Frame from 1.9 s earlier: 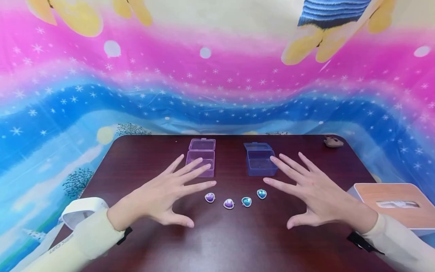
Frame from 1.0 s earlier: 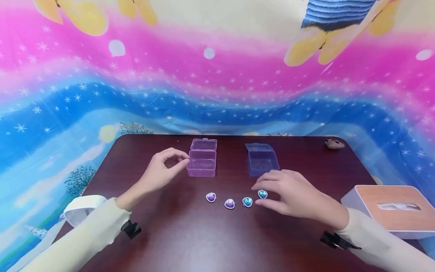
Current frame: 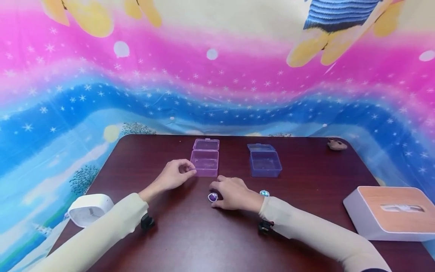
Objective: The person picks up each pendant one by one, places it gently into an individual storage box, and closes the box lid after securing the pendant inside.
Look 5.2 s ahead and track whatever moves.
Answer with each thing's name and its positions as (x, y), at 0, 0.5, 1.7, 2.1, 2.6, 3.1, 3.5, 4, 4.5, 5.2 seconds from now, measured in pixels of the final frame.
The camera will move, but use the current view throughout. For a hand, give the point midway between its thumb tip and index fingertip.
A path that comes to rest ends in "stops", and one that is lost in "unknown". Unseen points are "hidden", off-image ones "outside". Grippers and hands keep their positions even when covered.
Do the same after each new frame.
purple heart pendant: (213, 197) (214, 197) (219, 190) (220, 170) (214, 157) (209, 157) (209, 161) (209, 161) (211, 166) (211, 166)
right hand: (208, 198) (210, 199) (215, 193) (216, 173) (209, 160) (204, 159) (204, 164) (204, 164) (203, 164) (211, 167)

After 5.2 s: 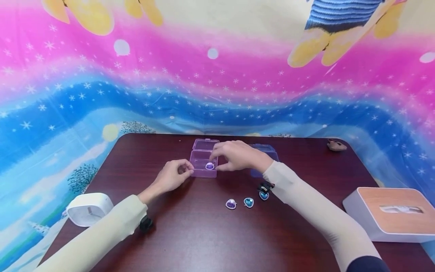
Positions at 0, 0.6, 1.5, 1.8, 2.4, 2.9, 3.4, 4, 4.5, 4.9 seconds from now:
purple heart pendant: (231, 204) (231, 204) (232, 205) (233, 202) (231, 197) (224, 179) (212, 158) (204, 159) (202, 160) (199, 163)
right hand: (210, 167) (225, 194) (229, 207) (230, 204) (227, 199) (220, 181) (208, 161) (200, 161) (197, 162) (195, 164)

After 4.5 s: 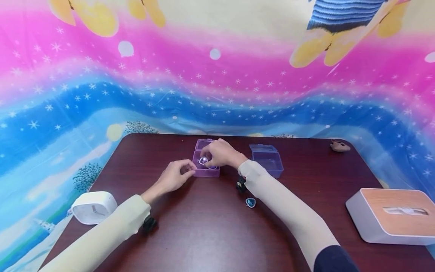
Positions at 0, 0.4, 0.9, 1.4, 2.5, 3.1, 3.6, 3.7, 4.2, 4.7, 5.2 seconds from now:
left hand: (192, 170) (192, 171) (192, 171) (193, 170) (233, 166) (255, 170) stops
right hand: (200, 162) (197, 164) (196, 164) (200, 162) (257, 167) (274, 167) (265, 192) (263, 194) (261, 198) (260, 196) (261, 191)

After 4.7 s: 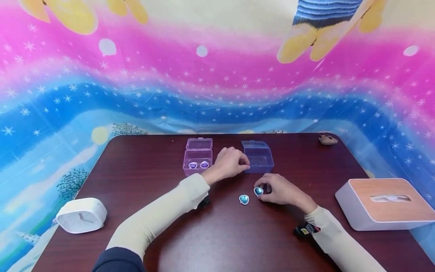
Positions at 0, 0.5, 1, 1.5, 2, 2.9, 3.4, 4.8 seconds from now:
blue heart pendant: (258, 191) (260, 186) (265, 156) (264, 156) (261, 162) stops
blue heart pendant: (244, 199) (244, 199) (244, 199) (244, 199) (244, 199) (244, 199) (244, 200) (269, 161)
right hand: (253, 193) (254, 187) (259, 158) (259, 158) (259, 159) (248, 191) (238, 202) (262, 164)

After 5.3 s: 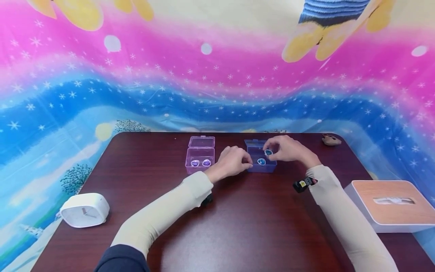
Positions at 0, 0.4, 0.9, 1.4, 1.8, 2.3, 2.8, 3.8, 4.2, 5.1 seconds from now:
blue heart pendant: (268, 153) (262, 154) (257, 157) (254, 161) stops
left hand: (249, 165) (249, 165) (249, 165) (250, 165) (250, 165) (249, 164) (249, 164) (246, 163) (251, 155) (251, 154)
right hand: (262, 154) (256, 156) (252, 159) (251, 159) (253, 155) (263, 140) (268, 139) (261, 148) (261, 152) (261, 153)

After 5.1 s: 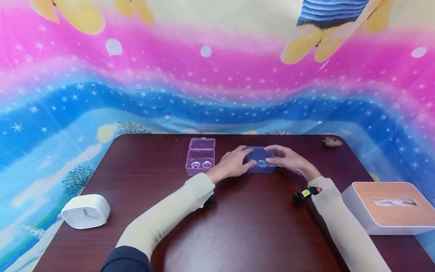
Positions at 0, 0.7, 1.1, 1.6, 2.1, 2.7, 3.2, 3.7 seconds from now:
left hand: (251, 156) (251, 154) (220, 135) (191, 151) (186, 157) (191, 159) (192, 159) (194, 154)
right hand: (261, 155) (262, 153) (247, 143) (215, 145) (212, 145) (211, 145) (203, 154) (203, 155)

